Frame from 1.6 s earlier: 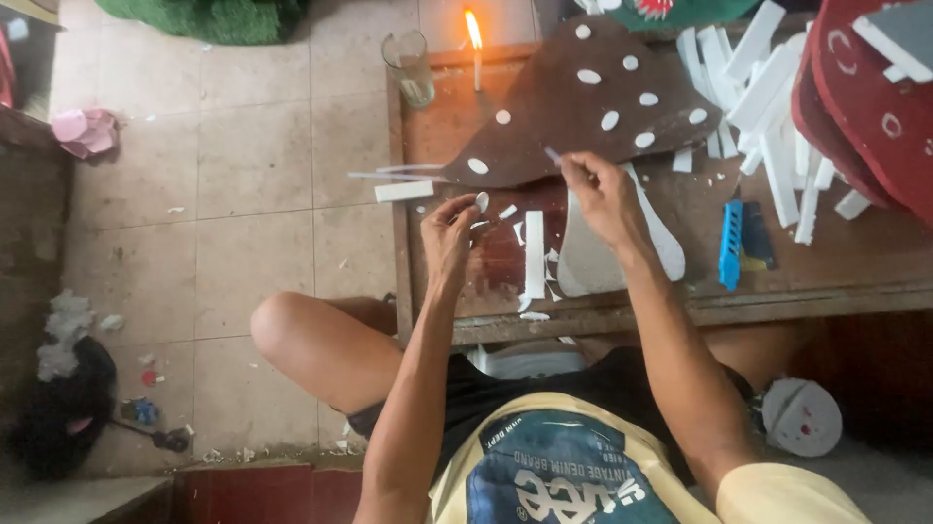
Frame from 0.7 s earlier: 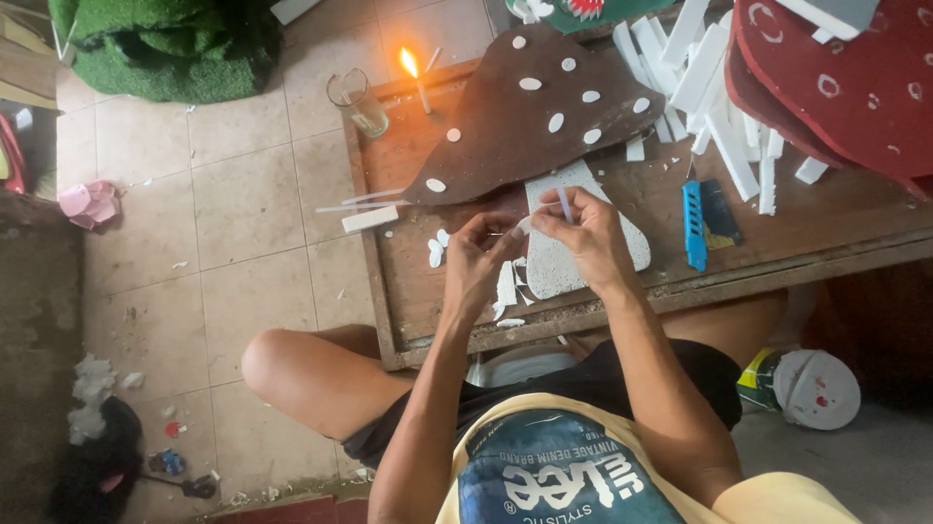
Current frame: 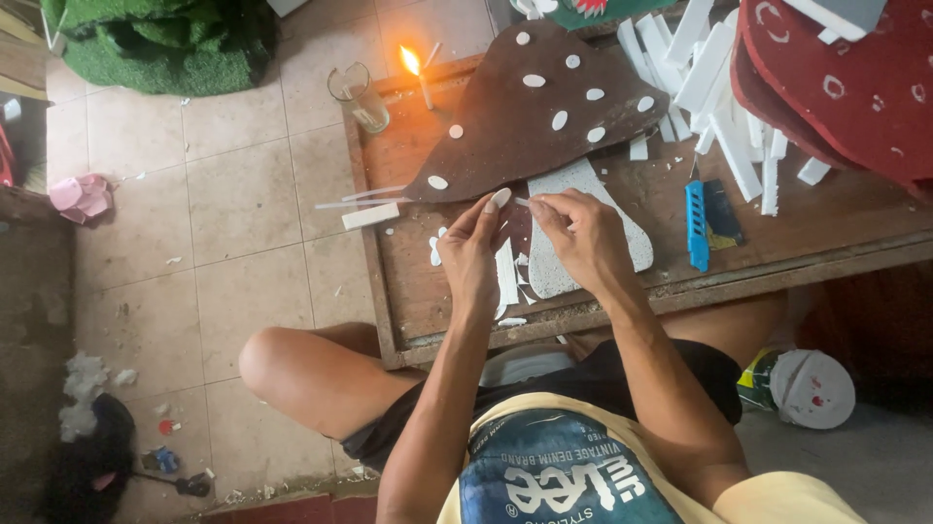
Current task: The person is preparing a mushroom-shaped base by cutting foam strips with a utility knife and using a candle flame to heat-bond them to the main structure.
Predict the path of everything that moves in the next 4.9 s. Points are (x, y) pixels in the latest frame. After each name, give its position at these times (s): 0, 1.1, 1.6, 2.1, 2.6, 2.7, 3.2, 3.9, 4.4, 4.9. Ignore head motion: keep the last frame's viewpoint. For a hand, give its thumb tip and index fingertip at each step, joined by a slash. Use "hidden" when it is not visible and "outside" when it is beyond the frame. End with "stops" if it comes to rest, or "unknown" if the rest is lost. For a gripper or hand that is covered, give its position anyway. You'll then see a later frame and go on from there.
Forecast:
translucent hot glue stick: (551, 210) (584, 203) (579, 207) (574, 196) (585, 213) (591, 214) (629, 230) (649, 200) (630, 220) (643, 217)
small white foam oval: (500, 198) (504, 198) (504, 204) (505, 202) (521, 208) (525, 211) (557, 239) (491, 34) (505, 38) (522, 33)
left hand: (492, 207)/(493, 197) (498, 207)/(504, 197) (488, 210)/(497, 201) (491, 204)/(501, 195) (508, 212)/(515, 205) (515, 214)/(521, 209) (537, 238)/(543, 254) (486, 39)/(472, 42) (504, 26)/(498, 12) (525, 22)/(502, 13)
right hand: (531, 204)/(531, 202) (532, 203)/(533, 196) (540, 203)/(538, 190) (531, 192)/(531, 198) (532, 208)/(531, 207) (539, 210)/(536, 210) (573, 237)/(571, 234) (618, 179)/(609, 192) (615, 180)/(626, 209) (627, 179)/(638, 207)

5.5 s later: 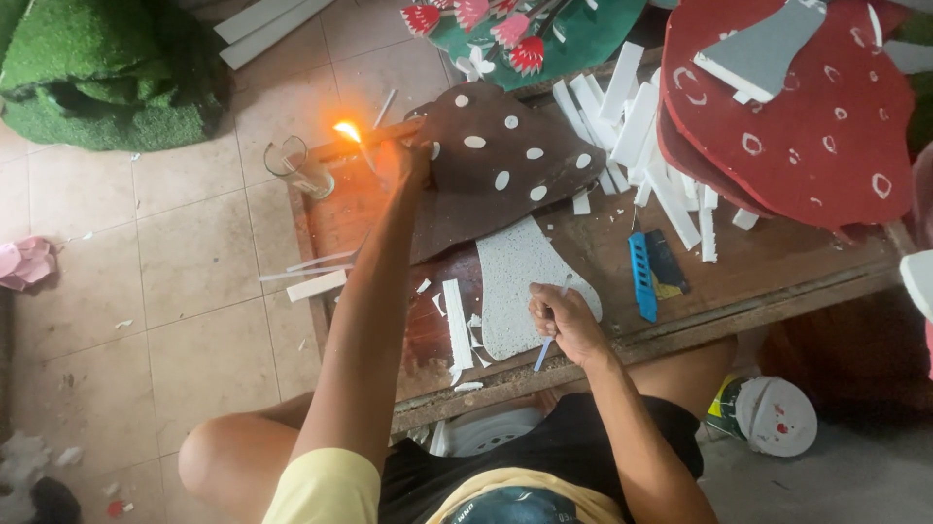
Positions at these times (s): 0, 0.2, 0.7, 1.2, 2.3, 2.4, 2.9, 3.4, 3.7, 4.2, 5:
translucent hot glue stick: (553, 323) (553, 321) (552, 320) (554, 326) (318, 142) (321, 144) (318, 148) (320, 151) (320, 149) (326, 159) (352, 364)
small white foam oval: (434, 150) (432, 147) (365, 229) stops
small white foam oval: hidden hidden hidden hidden hidden hidden hidden hidden hidden (307, 365) (345, 366)
left hand: (435, 132)/(414, 133) (426, 135)/(406, 139) (433, 142)/(411, 133) (335, 350)/(353, 349) (302, 367)/(299, 359) (304, 370)/(300, 357) (328, 359)/(320, 354) (315, 360)/(302, 344) (314, 358)/(303, 343) (306, 373)/(308, 370) (339, 372)/(345, 362)
right hand: (531, 286)/(543, 311) (532, 285)/(545, 309) (543, 270)/(544, 299) (513, 302)/(519, 300) (312, 140)/(315, 138) (314, 144)/(319, 143) (308, 147)/(312, 144) (310, 149)/(312, 148) (318, 146)/(315, 146) (318, 160)/(319, 153) (326, 384)/(343, 382)

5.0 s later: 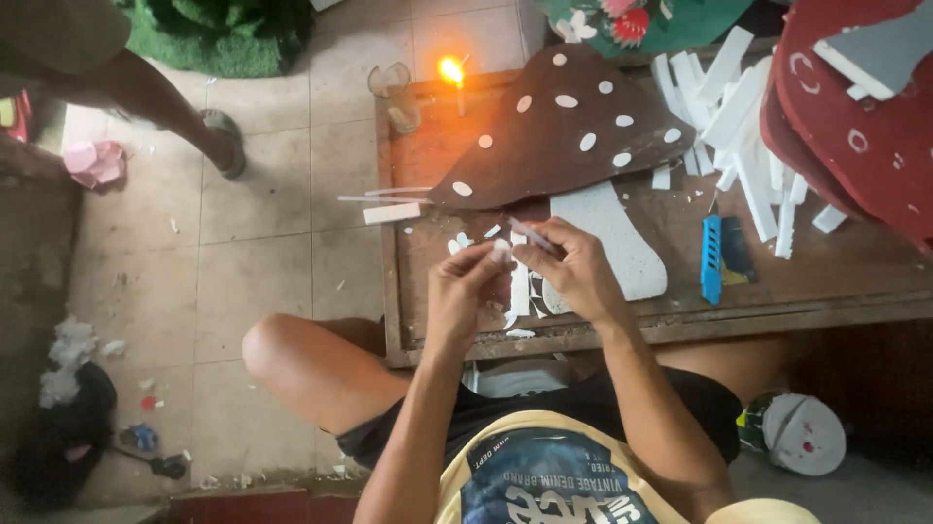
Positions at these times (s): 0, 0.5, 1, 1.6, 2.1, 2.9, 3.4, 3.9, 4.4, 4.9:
translucent hot glue stick: (536, 239) (559, 258) (572, 271) (586, 274) (596, 277) (585, 253) (688, 279) (691, 292) (641, 286) (643, 285)
small white foam oval: (501, 250) (530, 273) (514, 264) (525, 266) (525, 267) (538, 281) (476, 244) (549, 155) (563, 152) hidden
left hand: (497, 254)/(498, 247) (520, 287)/(522, 269) (507, 279)/(507, 259) (523, 282)/(518, 260) (524, 283)/(521, 268) (521, 289)/(530, 278) (480, 254)/(475, 242) (544, 166)/(545, 159) (566, 154)/(563, 151) (574, 182)/(564, 151)
right hand: (513, 250)/(516, 257) (540, 266)/(535, 280) (562, 262)/(562, 283) (562, 260)/(567, 273) (568, 257)/(567, 259) (559, 275)/(555, 256) (704, 234)/(709, 229) (730, 257)/(721, 273) (657, 253)/(642, 271) (661, 249)/(644, 265)

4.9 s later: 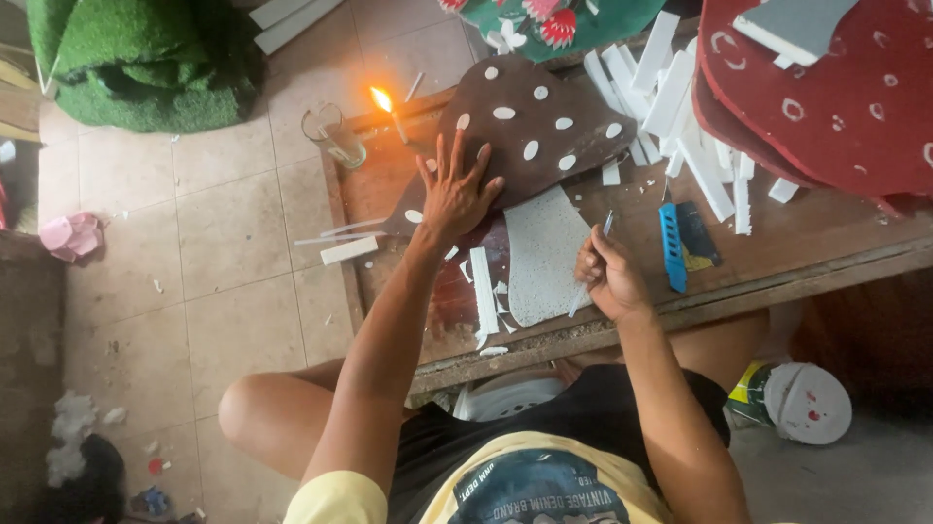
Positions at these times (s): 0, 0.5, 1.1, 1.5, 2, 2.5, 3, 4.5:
translucent hot glue stick: (590, 266) (593, 261) (451, 143) (411, 95) (399, 81) (392, 80) (396, 78) (386, 81)
left hand: (500, 181)/(486, 151) (499, 179)/(483, 146) (384, 272)/(396, 279) (379, 273)/(384, 280) (375, 267)/(382, 275) (376, 266)/(383, 273) (381, 264)/(387, 273) (372, 266)/(373, 265)
right hand: (599, 227)/(587, 246) (599, 221)/(590, 243) (430, 145)/(426, 131) (407, 93)/(406, 91) (390, 82)/(402, 78) (388, 73)/(389, 77) (389, 71)/(391, 75) (374, 80)/(377, 74)

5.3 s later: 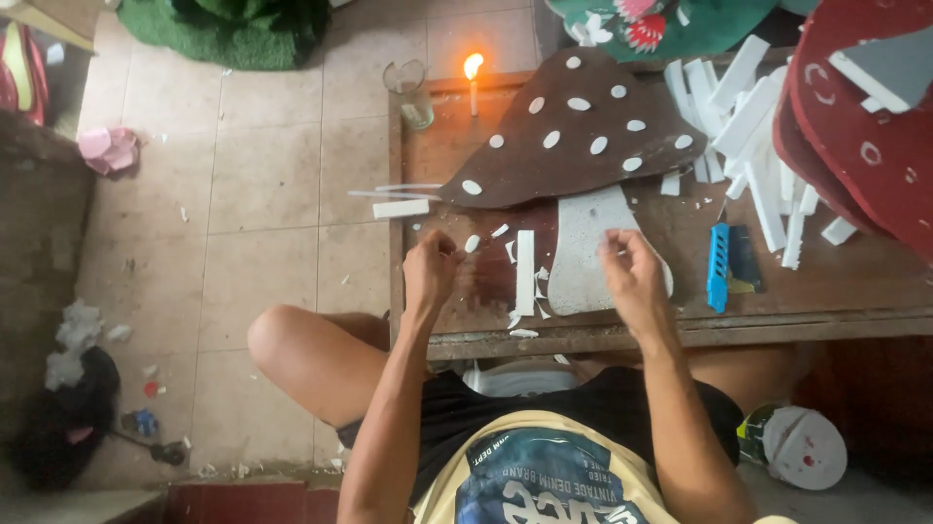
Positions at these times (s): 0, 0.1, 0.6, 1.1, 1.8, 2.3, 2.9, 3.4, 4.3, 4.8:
translucent hot glue stick: (615, 250) (589, 255) (584, 259) (584, 259) (598, 265) (601, 266) (604, 272) (608, 289) (666, 321) (673, 315)
small white foam oval: (445, 247) (483, 252) (570, 276) (567, 278) (542, 247) (546, 253) (551, 255) (544, 247) (539, 182) (545, 194)
left hand: (464, 258)/(453, 251) (491, 252)/(473, 237) (544, 277)/(547, 280) (540, 277)/(542, 265) (521, 255)/(522, 237) (521, 261)/(522, 242) (531, 263)/(531, 241) (520, 254)/(522, 234) (527, 188)/(526, 188) (522, 191)/(532, 184)
right hand: (604, 237)/(601, 238) (572, 259)/(574, 255) (569, 266)/(562, 272) (568, 263)/(558, 272) (582, 258)/(575, 255) (575, 264)/(573, 260) (582, 262)/(578, 261) (595, 281)/(577, 275) (678, 306)/(649, 286) (683, 299)/(655, 280)

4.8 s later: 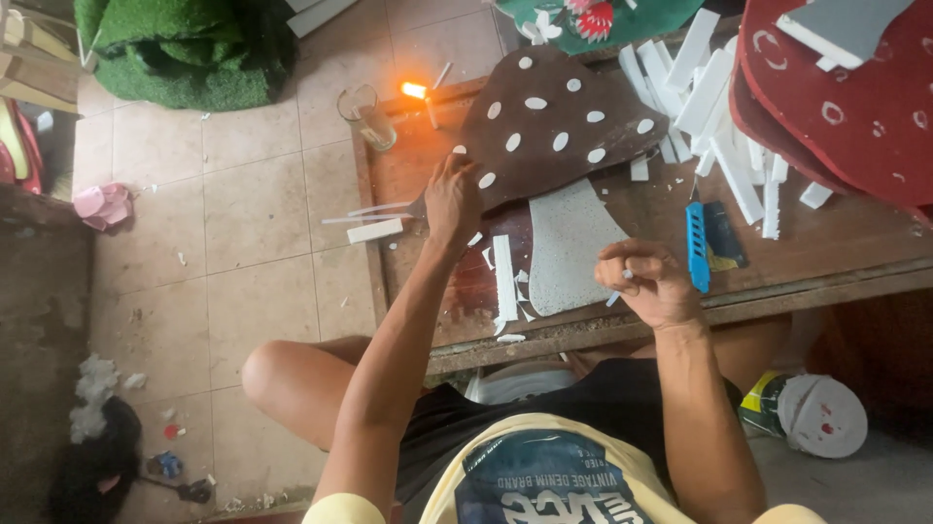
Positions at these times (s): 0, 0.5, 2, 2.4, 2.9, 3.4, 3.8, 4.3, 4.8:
translucent hot glue stick: (622, 282) (622, 270) (489, 205) (492, 231) (502, 238) (544, 203) (527, 234) (562, 277) (640, 290)
small white foam oval: hidden hidden (455, 226) (447, 224) (456, 230) (449, 225) (457, 226) (459, 194) (528, 170)
left hand: (475, 179)/(484, 171) (511, 189)/(497, 176) (450, 234)/(445, 220) (439, 231)/(437, 218) (448, 237)/(444, 225) (436, 230)/(433, 219) (443, 228)/(440, 217) (452, 193)/(448, 192) (547, 186)/(546, 188)
right hand: (631, 264)/(600, 250) (630, 246)/(595, 229) (457, 227)/(463, 217) (475, 231)/(468, 232) (469, 239)/(471, 249) (498, 251)/(497, 257) (481, 269)/(469, 234) (541, 284)/(532, 282) (635, 292)/(625, 282)

